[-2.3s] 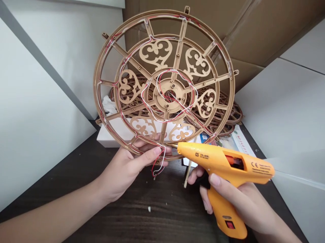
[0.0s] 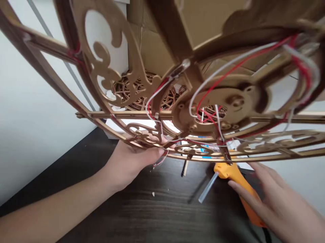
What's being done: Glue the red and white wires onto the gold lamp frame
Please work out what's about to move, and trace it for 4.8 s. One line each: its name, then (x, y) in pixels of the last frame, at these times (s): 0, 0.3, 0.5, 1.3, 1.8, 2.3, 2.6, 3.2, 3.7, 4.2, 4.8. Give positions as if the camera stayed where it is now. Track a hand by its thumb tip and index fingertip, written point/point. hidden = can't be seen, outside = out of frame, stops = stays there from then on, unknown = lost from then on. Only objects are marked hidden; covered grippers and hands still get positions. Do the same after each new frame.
gold lamp frame with red and white wires: (213, 108) (198, 93) (195, 94) (184, 108) (186, 108) (187, 109) (185, 112) (192, 114) (185, 124) (187, 118) (187, 116)
left hand: (167, 149)/(165, 139) (167, 145)/(166, 139) (167, 147)/(173, 136) (164, 150)/(172, 137) (163, 146)/(170, 136) (162, 149)/(168, 141) (161, 147)/(167, 140) (171, 148)/(171, 140) (167, 137)/(172, 145) (167, 141)/(175, 139) (171, 149)/(174, 139)

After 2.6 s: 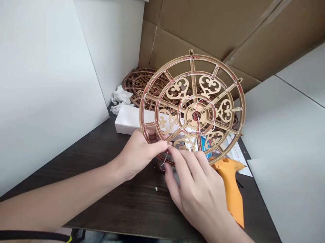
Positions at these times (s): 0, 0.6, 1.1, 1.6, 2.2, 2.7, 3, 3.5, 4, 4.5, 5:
gold lamp frame with red and white wires: (196, 114) (204, 116) (195, 125) (197, 119) (198, 118) (208, 112) (206, 113) (205, 115) (200, 116) (196, 117) (200, 95)
left hand: (169, 144)/(177, 139) (181, 146)/(181, 139) (177, 135)/(181, 144) (177, 139)/(184, 139) (181, 148)/(183, 139) (182, 146)/(186, 137) (181, 146)/(185, 138) (178, 147)/(181, 137) (178, 149)/(181, 139) (178, 149)/(178, 139) (175, 135)/(178, 127)
right hand: (170, 163)/(170, 148) (175, 161)/(175, 152) (177, 158)/(177, 148) (177, 158)/(175, 148) (179, 159)/(175, 147) (186, 158)/(183, 153) (184, 159)/(180, 149) (180, 160)/(175, 147) (180, 161)/(174, 147) (178, 160)/(170, 148) (186, 164)/(185, 148)

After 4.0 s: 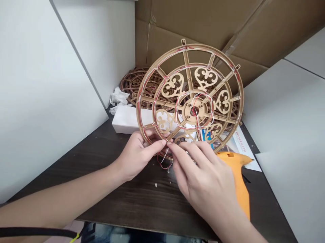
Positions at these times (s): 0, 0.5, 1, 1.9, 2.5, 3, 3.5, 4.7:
gold lamp frame with red and white wires: (194, 109) (191, 111) (190, 87) (191, 95) (185, 83) (188, 78) (185, 80) (200, 86)
left hand: (174, 144)/(176, 134) (173, 144)/(174, 135) (169, 130)/(171, 122) (173, 138)/(179, 125) (164, 126)/(169, 116) (159, 118)/(175, 117) (166, 130)/(177, 115) (148, 113)/(169, 110)
right hand: (177, 157)/(170, 143) (175, 156)/(167, 144) (182, 159)/(179, 143) (181, 153)/(175, 136) (195, 149)/(196, 140) (193, 147)/(190, 143) (197, 144)/(199, 143) (231, 129)/(226, 122)

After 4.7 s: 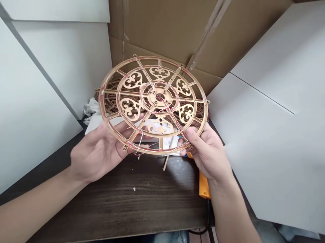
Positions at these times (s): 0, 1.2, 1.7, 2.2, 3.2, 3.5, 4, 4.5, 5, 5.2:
gold lamp frame with red and white wires: (159, 97) (143, 101) (137, 99) (151, 107) (154, 104) (155, 104) (155, 106) (155, 105) (154, 105) (149, 100)
left hand: (114, 122)/(138, 118) (147, 158)/(161, 149) (144, 151)/(152, 145) (154, 167)/(169, 152) (147, 169)/(172, 158) (146, 168)/(169, 150) (144, 170)/(164, 161) (147, 167)/(163, 146) (146, 166)/(155, 160) (147, 161)/(158, 150)
right hand: (188, 129)/(187, 124) (170, 137)/(177, 129) (161, 174)/(155, 157) (149, 163)/(140, 159) (164, 157)/(165, 170) (164, 148)/(167, 161) (166, 143)/(162, 168) (162, 155)/(167, 161) (170, 135)/(174, 149) (172, 135)/(176, 143)

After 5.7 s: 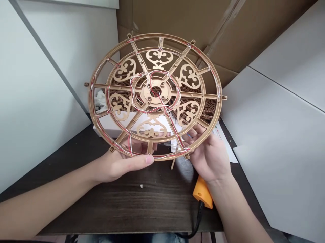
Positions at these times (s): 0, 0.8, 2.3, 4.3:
gold lamp frame with red and white wires: (156, 92) (163, 96) hidden (161, 95)
left hand: (155, 157)/(169, 139) (156, 167)/(171, 147) unknown
right hand: (197, 125)/(196, 129) (172, 152)/(169, 140) (161, 154)/(164, 162) (177, 163)/(174, 157)

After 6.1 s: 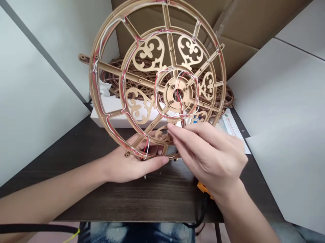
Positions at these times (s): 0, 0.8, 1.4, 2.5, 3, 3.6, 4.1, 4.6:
gold lamp frame with red and white wires: hidden (169, 84) (165, 77) (181, 100) (157, 70) (144, 61) (130, 54) (132, 53)
orange hot glue gun: (203, 186) (203, 186) (203, 186) (203, 186) (203, 186) (214, 157) (224, 155) (237, 125)
right hand: (177, 133)/(173, 129) (192, 127)/(192, 127) (180, 125)/(178, 125) unknown

